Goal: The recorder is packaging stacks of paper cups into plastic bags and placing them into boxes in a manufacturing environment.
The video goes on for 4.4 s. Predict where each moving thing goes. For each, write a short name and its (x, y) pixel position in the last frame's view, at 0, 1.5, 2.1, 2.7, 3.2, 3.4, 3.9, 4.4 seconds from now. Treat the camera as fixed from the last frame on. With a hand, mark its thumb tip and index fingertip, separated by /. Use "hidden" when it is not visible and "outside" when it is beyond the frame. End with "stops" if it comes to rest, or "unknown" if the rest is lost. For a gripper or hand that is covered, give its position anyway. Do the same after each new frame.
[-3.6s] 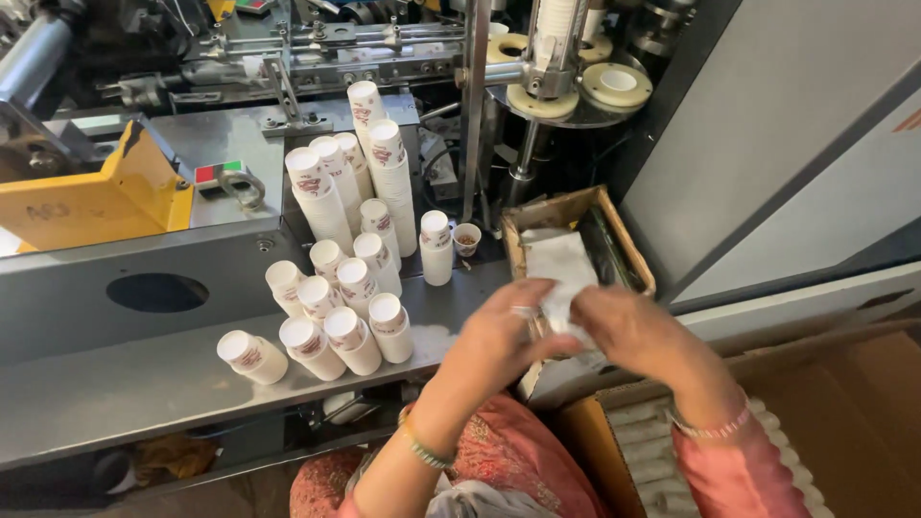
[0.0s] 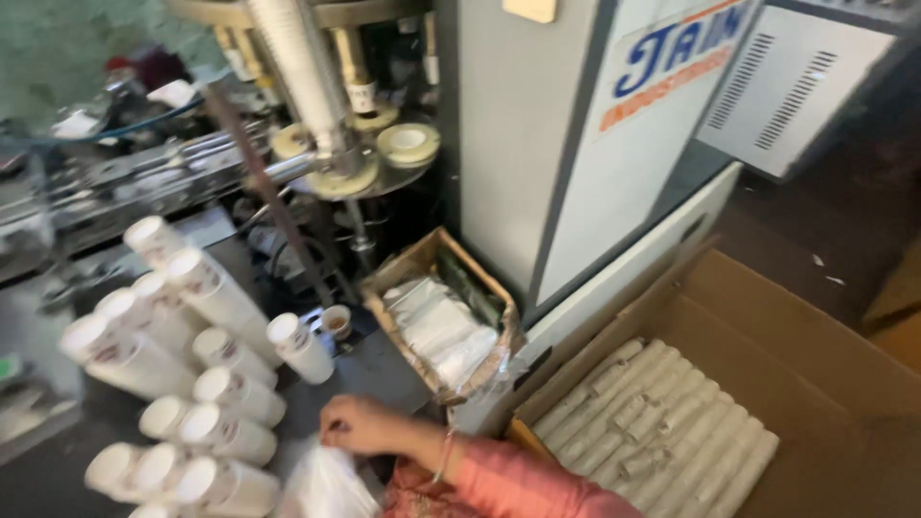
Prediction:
short stack of paper cups: (299, 348) (275, 391) (243, 511) (230, 446) stops
left hand: (311, 492)/(306, 486) outside outside outside (315, 468)/(314, 475) (328, 436)/(326, 437) (339, 434)/(336, 445) (332, 438)/(335, 439)
right hand: (326, 444)/(330, 440) (262, 388)/(268, 364) (249, 507)/(244, 479) (277, 473)/(261, 467) (332, 253)/(321, 255) (299, 24)/outside unknown

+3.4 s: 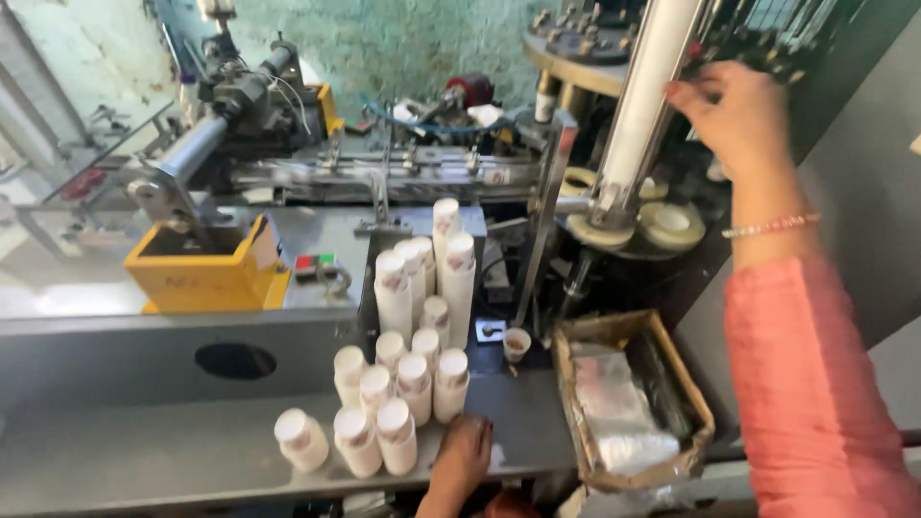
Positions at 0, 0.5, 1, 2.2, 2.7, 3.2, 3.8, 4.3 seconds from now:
long stack of paper cups: hidden hidden (695, 159) (485, 409) (484, 381) (494, 376) (523, 362) (516, 382)
short stack of paper cups: hidden hidden hidden hidden hidden hidden (423, 452) (413, 434)
left hand: (489, 427)/(486, 427) (487, 432)/(481, 440) (490, 431)/(490, 434) (469, 485)/(447, 456) (427, 479)/(423, 486) (439, 464)/(443, 490) (445, 462)/(450, 494) outside

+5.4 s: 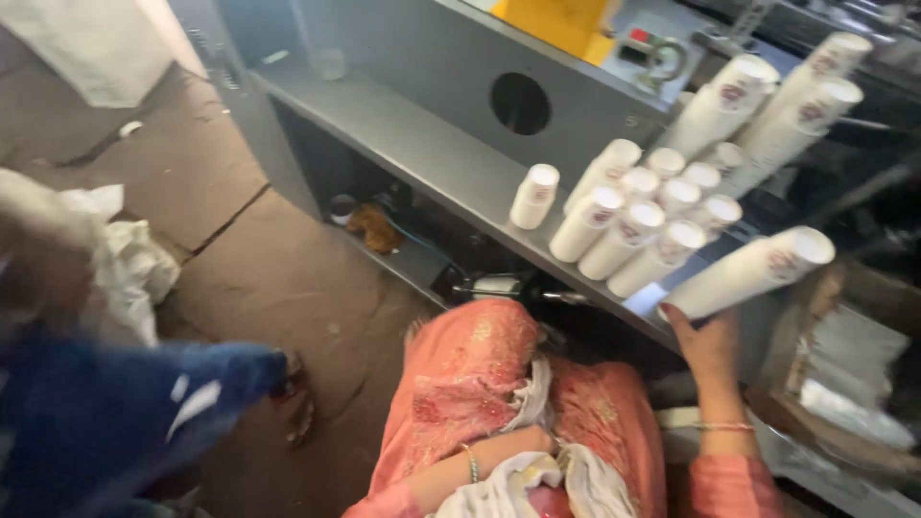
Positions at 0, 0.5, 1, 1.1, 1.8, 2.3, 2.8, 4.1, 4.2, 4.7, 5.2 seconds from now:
long stack of paper cups: (745, 275) (715, 271) (721, 274) (734, 271) (805, 253) (683, 310) (748, 298) (709, 274) (708, 275) (726, 249) (726, 249)
small stack of paper cups: (534, 196) (534, 196) (534, 196) (534, 196) (534, 196) (534, 196) (550, 242) hidden hidden hidden hidden
left hand: (545, 467)/(543, 471) (548, 462)/(547, 461) (643, 306)/(632, 327) (662, 293)/(646, 318) (675, 299)/(657, 320) (515, 225)/(488, 229) (529, 284)/(511, 244) (673, 316)/(659, 341) (674, 318)/(661, 343) (660, 325)/(626, 324) (685, 316)/(657, 318)
right hand: (664, 304)/(698, 289) (637, 311)/(668, 294) (687, 315)/(714, 277) (708, 303)/(733, 256) (735, 288)/(758, 257) (646, 340)/(662, 307) (694, 333)/(713, 301) (694, 309)/(711, 269) (692, 307)/(711, 268) (877, 131)/outside (741, 175)/(780, 146)

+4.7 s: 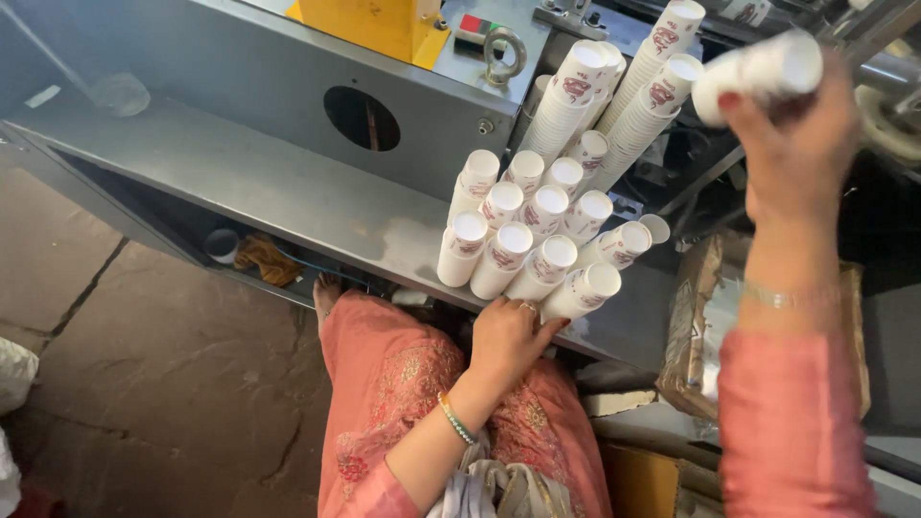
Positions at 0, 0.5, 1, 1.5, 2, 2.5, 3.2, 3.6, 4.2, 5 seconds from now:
tall stack of paper cups: (645, 119) (666, 105) (678, 267) (542, 279) (544, 279) (543, 278) (531, 274) stops
single paper cup: hidden hidden hidden hidden hidden hidden hidden hidden (575, 357) (499, 430)
left hand: (566, 321)/(535, 326) (592, 303)/(567, 309) (489, 261)/(489, 250) (503, 258)/(498, 254) (525, 300)/(524, 315) (527, 299)/(529, 324) (517, 381)/(509, 385) (503, 402)/(503, 416) (486, 383)/(494, 390) (497, 375)/(517, 387)
right hand: (725, 100)/(779, 52) (621, 148)/(654, 111) (601, 308)/(632, 258) (509, 313)/(534, 287) (547, 293)/(561, 248) (540, 291)/(552, 254) (591, 97)/(628, 59) (669, 221)/(663, 218) (578, 363)/(587, 356) (494, 440)/(500, 424)

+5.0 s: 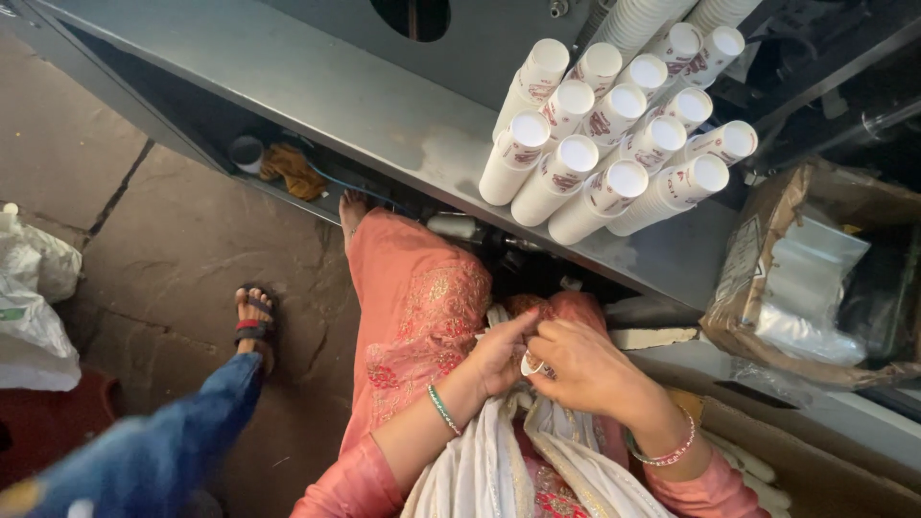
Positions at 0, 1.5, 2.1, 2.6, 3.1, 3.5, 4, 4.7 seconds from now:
clear plastic bag: hidden (812, 258) (800, 261) (710, 281) (593, 306) (592, 327) (610, 359) (648, 264)
right hand: (533, 374)/(539, 359) (757, 253)/(766, 237) (850, 237)/(844, 236) (672, 299)/(665, 285) (682, 297)/(672, 291) (705, 315)/(684, 280) (620, 328)/(615, 331) (635, 197)/(632, 196)

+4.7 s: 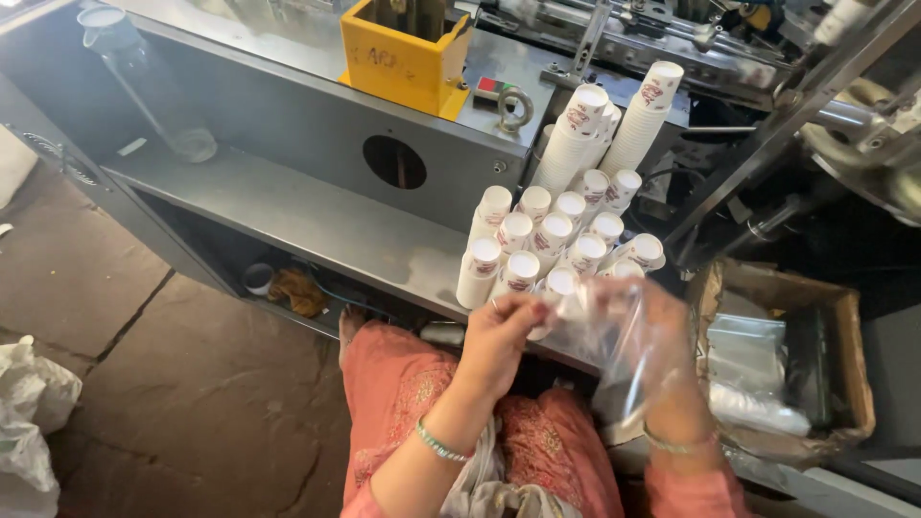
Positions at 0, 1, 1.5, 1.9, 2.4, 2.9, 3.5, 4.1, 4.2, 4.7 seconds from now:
long stack of paper cups: (622, 273) (622, 273) (622, 273) (622, 273) (606, 293) (562, 296) stops
tall stack of paper cups: (554, 299) (554, 438) (550, 467) outside hidden hidden hidden hidden hidden hidden
short stack of paper cups: (581, 256) (581, 256) (581, 256) (581, 256) (581, 256) (581, 256) (598, 301) (586, 316) stops
clear plastic bag: (612, 345) (553, 430) (549, 467) outside hidden hidden hidden hidden hidden hidden
left hand: (544, 314)/(550, 313) (547, 342)/(548, 339) (610, 444)/(593, 420) (539, 308)/(536, 307) (535, 275)/(528, 269) (534, 283)/(531, 275) (559, 338)/(553, 345) (554, 352)/(542, 354) (546, 361)/(535, 361) (556, 382)/(551, 382)
right hand: (592, 291)/(591, 290) (565, 359)/(562, 353) (594, 470)/(604, 447) (717, 425)/(735, 420) (617, 293)/(624, 276) (578, 293)/(591, 274) (608, 293)/(625, 281) (643, 317)/(653, 304) (722, 311)/(722, 303) (774, 336)/(772, 330)

